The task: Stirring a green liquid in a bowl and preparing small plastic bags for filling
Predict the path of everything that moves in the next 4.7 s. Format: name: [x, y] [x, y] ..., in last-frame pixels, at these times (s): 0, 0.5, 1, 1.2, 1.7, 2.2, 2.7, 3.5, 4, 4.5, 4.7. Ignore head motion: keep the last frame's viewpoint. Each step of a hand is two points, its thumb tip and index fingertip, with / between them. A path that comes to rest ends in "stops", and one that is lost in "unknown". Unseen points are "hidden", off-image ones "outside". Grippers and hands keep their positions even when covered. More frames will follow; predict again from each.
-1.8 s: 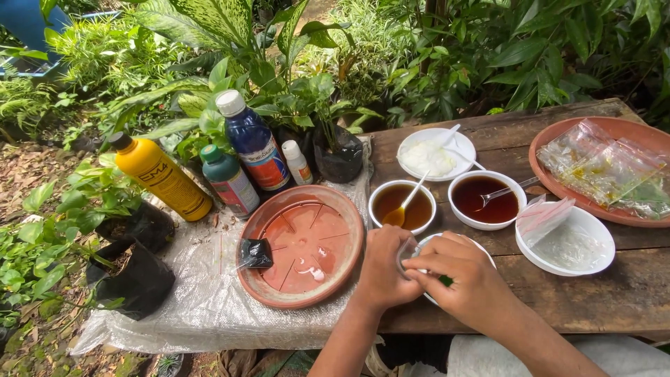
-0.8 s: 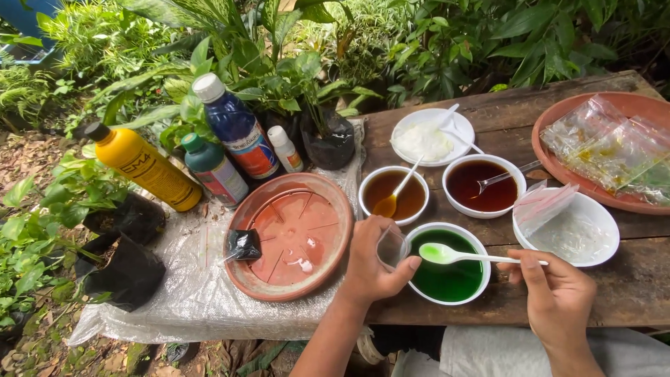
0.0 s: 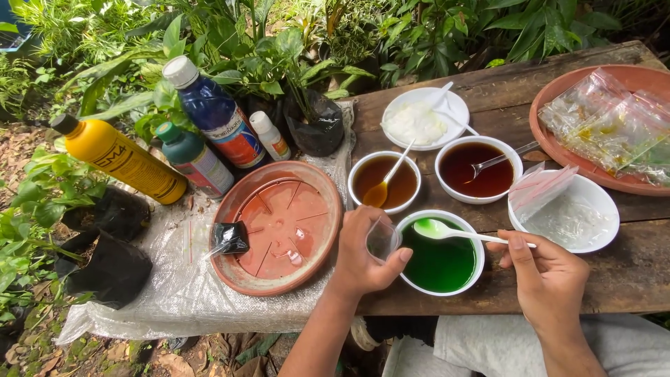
white plastic spoon: [469, 236] [469, 236] [468, 236] [469, 236] [471, 247] [393, 267] [380, 266] [481, 240] [474, 237] stops
left hand: [407, 249]/[390, 232] [406, 248]/[389, 233] [405, 248]/[388, 234] [407, 248]/[389, 234] [411, 259]/[390, 235] [411, 262]/[389, 239] [407, 261]/[385, 235] [407, 245]/[386, 232] [405, 240]/[386, 227] stops
right hand: [513, 235]/[500, 232] [513, 234]/[500, 231] [512, 236]/[499, 233] [515, 237]/[502, 233] [530, 246]/[515, 242] [400, 274]/[396, 269] [392, 274]/[394, 272] [540, 237]/[521, 239] [521, 236]/[505, 236] stops

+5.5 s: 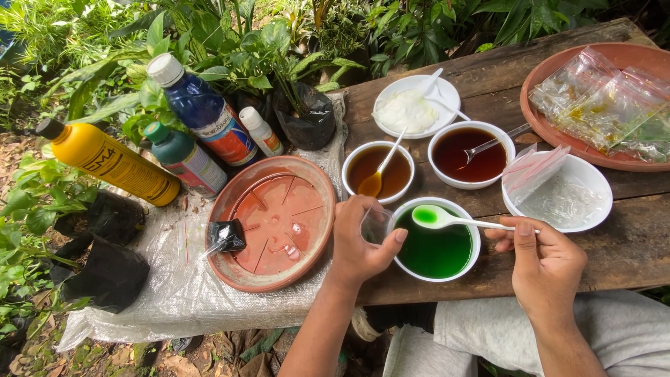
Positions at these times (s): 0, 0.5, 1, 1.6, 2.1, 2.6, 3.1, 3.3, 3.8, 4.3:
white plastic spoon: [471, 222] [470, 222] [471, 223] [454, 228] [387, 246] [460, 222] [468, 225] [466, 222] [466, 222] [482, 223]
left hand: [403, 229]/[383, 218] [402, 228]/[382, 219] [403, 229]/[383, 221] [410, 236]/[384, 223] [406, 244]/[383, 222] [408, 238]/[384, 225] stops
right hand: [521, 219]/[502, 220] [515, 218]/[500, 219] [522, 220]/[503, 221] [509, 227]/[491, 226] [397, 257]/[394, 250] [516, 213]/[500, 212] [518, 220]/[501, 222] [511, 220]/[497, 220] [513, 219]/[496, 221] [544, 225]/[525, 226]

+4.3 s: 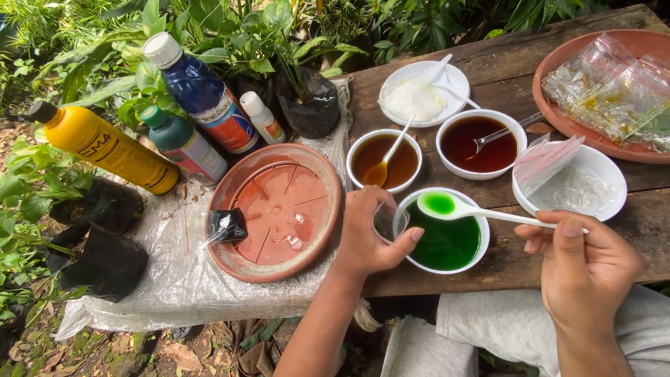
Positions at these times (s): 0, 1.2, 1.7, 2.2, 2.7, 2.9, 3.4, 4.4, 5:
white plastic spoon: [494, 215] [443, 233] [481, 219] [479, 214] [479, 213] [479, 215] [483, 212] [428, 240] [491, 208]
right hand: [561, 218]/[538, 219] [482, 245]/[470, 231] [536, 209]/[517, 213] [527, 211]/[510, 213] [527, 211]/[510, 211] [529, 211]/[511, 212] [541, 210]/[519, 212] [468, 269]/[452, 252] [557, 208]/[533, 206]

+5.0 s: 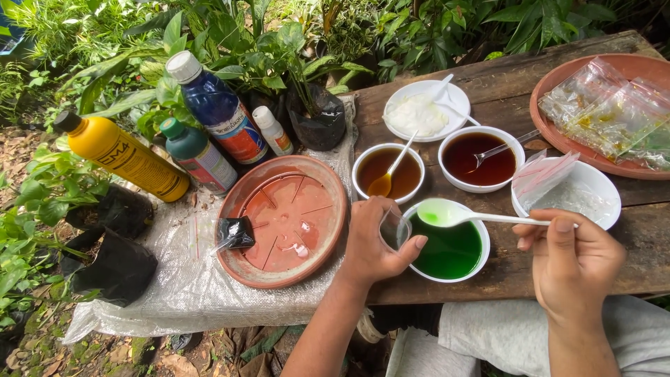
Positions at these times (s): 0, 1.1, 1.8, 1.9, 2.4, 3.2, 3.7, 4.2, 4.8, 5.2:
white plastic spoon: [490, 218] [479, 223] [480, 223] [483, 223] [475, 234] [427, 244] [482, 228] [481, 225] [483, 226] [490, 225]
right hand: [552, 218]/[530, 216] [527, 216]/[510, 221] [532, 217]/[512, 224] [538, 218]/[517, 225] [532, 237]/[515, 234] [464, 274]/[452, 261] [535, 220]/[517, 226] [526, 223]/[512, 224] [532, 226]/[514, 227] [551, 230]/[528, 233]

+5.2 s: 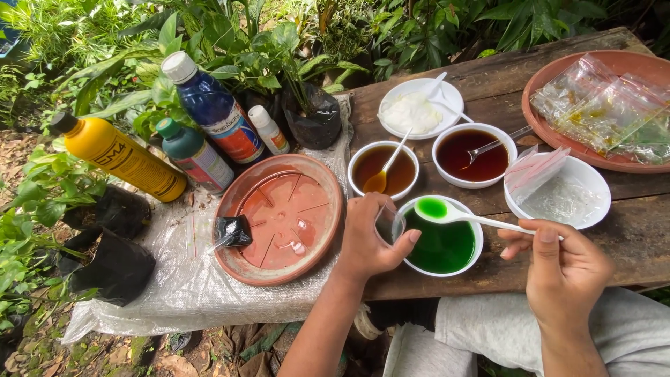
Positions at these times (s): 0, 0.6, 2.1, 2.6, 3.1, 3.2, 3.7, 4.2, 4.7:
white plastic spoon: [482, 220] [435, 240] [473, 221] [473, 221] [474, 222] [476, 222] [465, 227] [409, 245] [489, 215]
right hand: [541, 224]/[519, 227] [471, 263]/[462, 249] [518, 218]/[503, 219] [517, 219]/[502, 219] [521, 220]/[505, 220] [525, 219]/[509, 221] [522, 234]/[505, 226] [433, 272]/[425, 256] [553, 208]/[530, 211]

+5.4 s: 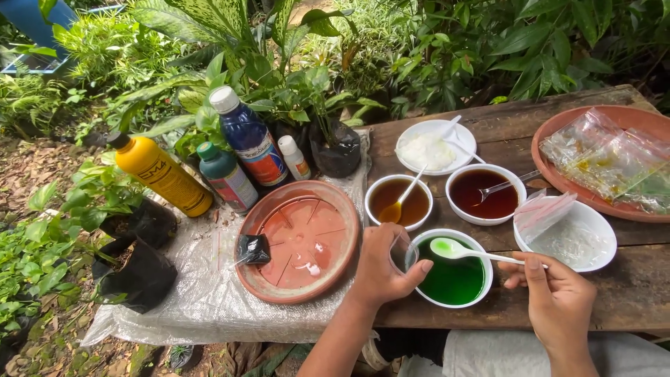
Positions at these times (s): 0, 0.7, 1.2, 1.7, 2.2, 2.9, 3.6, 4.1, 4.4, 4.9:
white plastic spoon: [483, 254] [482, 255] [482, 255] [487, 251] [467, 258] [415, 276] [494, 247] [484, 253] stops
small clear plastic bag: [402, 253] [403, 252] [403, 252] [403, 252] [403, 256] [404, 255] [405, 252] [401, 250] [399, 249] [390, 244]
left hand: [428, 261]/[408, 249] [427, 260]/[408, 249] [428, 260]/[408, 249] [428, 260]/[408, 248] [429, 261]/[410, 246] [430, 263]/[406, 249] [430, 259]/[409, 248] [426, 255]/[406, 248] [424, 252]/[405, 247] [414, 248]/[398, 238]
right hand: [528, 256]/[514, 256] [524, 256]/[510, 253] [527, 256]/[510, 255] [538, 254]/[519, 254] [518, 262]/[502, 257] [429, 300]/[419, 285] [555, 246]/[534, 247] [531, 252]/[514, 254] [526, 250]/[511, 251] [524, 250]/[509, 251]

